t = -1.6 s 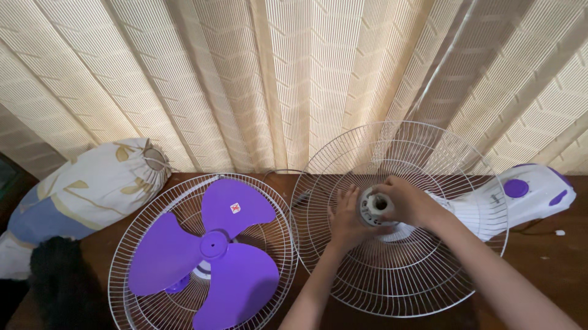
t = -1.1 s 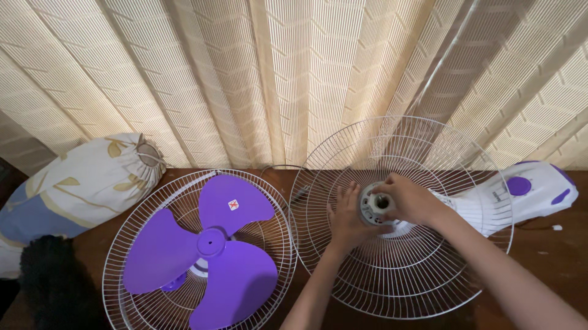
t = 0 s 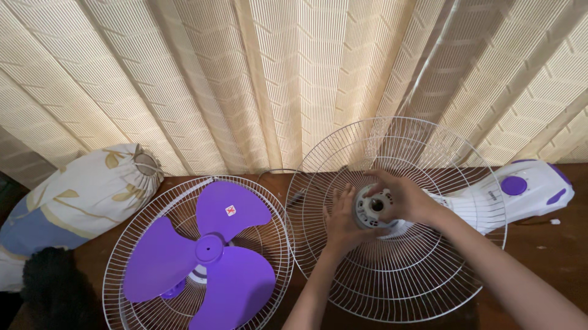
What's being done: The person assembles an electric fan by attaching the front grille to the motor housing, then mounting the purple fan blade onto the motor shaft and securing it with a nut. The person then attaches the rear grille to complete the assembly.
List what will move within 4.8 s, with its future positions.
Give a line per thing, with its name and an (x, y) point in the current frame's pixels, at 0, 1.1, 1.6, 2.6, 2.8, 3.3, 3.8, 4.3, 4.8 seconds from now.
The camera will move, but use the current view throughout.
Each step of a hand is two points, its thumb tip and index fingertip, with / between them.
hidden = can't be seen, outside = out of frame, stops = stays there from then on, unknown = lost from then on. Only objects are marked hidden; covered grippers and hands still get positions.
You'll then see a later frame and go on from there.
right hand: (384, 218)/(366, 167) (384, 223)/(371, 182) (380, 224)/(377, 194) (384, 224)/(365, 198) (387, 223)/(363, 196) (374, 221)/(370, 193) (381, 224)/(357, 187) (377, 221)/(365, 199) (380, 223)/(361, 192)

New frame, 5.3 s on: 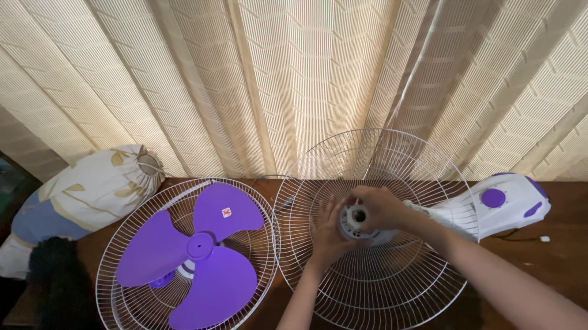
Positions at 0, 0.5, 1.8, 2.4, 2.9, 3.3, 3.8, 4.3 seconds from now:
left hand: (370, 245)/(344, 200) (371, 244)/(343, 199) (370, 246)/(344, 201) (369, 245)/(343, 202) (370, 246)/(343, 200) (367, 236)/(345, 207) (358, 229)/(345, 209) (376, 245)/(349, 206)
right hand: (361, 233)/(350, 204) (358, 239)/(345, 203) (363, 234)/(348, 211) (352, 232)/(356, 204) (374, 237)/(344, 203) (366, 240)/(355, 210) (370, 236)/(352, 197) (377, 232)/(350, 211)

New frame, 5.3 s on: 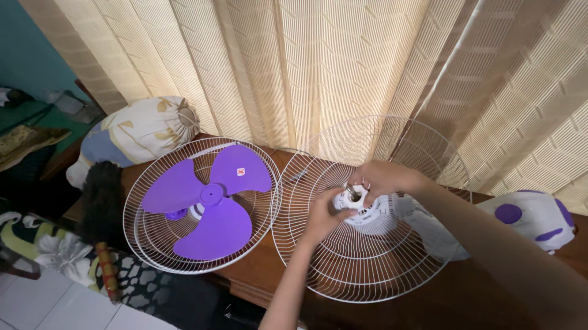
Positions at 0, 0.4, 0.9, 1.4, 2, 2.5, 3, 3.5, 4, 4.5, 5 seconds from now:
left hand: (357, 214)/(347, 189) (357, 213)/(345, 189) (358, 219)/(345, 193) (341, 252)/(327, 231) outside/(368, 302) (374, 298)/(353, 249) (362, 233)/(345, 185) (362, 234)/(342, 185) (356, 215)/(344, 187) (364, 226)/(348, 191) (363, 225)/(349, 193)
right hand: (367, 209)/(349, 194) (363, 215)/(359, 186) (366, 206)/(351, 177) (365, 209)/(352, 186) (362, 206)/(350, 184) (365, 209)/(349, 184) (365, 208)/(350, 192) (350, 214)/(360, 186) (363, 212)/(347, 192) (353, 220)/(356, 186) (368, 208)/(341, 187)

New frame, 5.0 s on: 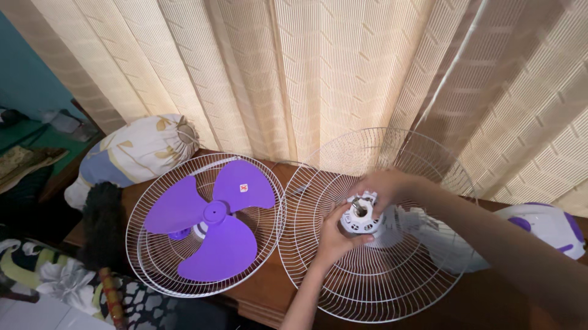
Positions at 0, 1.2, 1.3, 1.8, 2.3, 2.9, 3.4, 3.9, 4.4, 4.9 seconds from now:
right hand: (377, 222)/(348, 200) (369, 230)/(365, 203) (367, 231)/(370, 201) (377, 228)/(346, 203) (371, 228)/(361, 202) (372, 229)/(348, 198) (362, 231)/(368, 199) (375, 231)/(351, 207) (361, 233)/(366, 200) (376, 229)/(357, 207)

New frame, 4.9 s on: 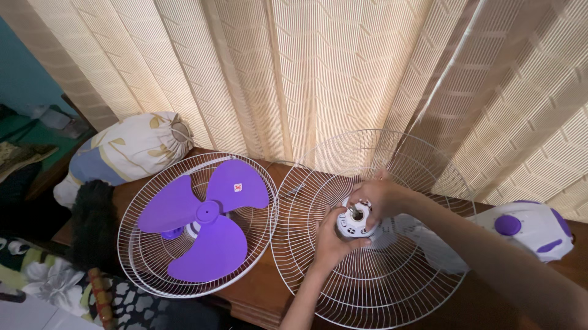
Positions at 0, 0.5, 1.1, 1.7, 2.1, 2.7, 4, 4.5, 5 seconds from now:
right hand: (370, 232)/(352, 209) (376, 235)/(348, 205) (367, 232)/(353, 206) (373, 230)/(351, 207) (365, 232)/(363, 206) (373, 231)/(351, 208) (369, 233)/(356, 209) (363, 238)/(363, 207) (369, 231)/(356, 209)

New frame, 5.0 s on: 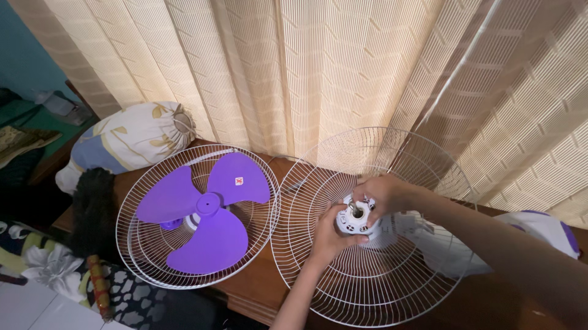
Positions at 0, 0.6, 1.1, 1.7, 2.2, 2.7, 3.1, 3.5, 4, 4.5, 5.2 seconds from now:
left hand: (368, 243)/(350, 210) (369, 242)/(351, 208) (370, 242)/(352, 211) (369, 241)/(351, 211) (371, 243)/(351, 211) (370, 242)/(349, 212) (371, 245)/(350, 211) (372, 243)/(352, 208) (364, 243)/(347, 213) (342, 265)/(339, 231) (207, 239)/(198, 222)
right hand: (372, 228)/(359, 205) (359, 232)/(365, 203) (370, 228)/(365, 207) (360, 229)/(365, 207) (371, 230)/(357, 209) (364, 231)/(361, 203) (360, 230)/(364, 205) (361, 232)/(361, 202) (384, 230)/(379, 199) (377, 232)/(380, 201) (270, 245)/(281, 211)

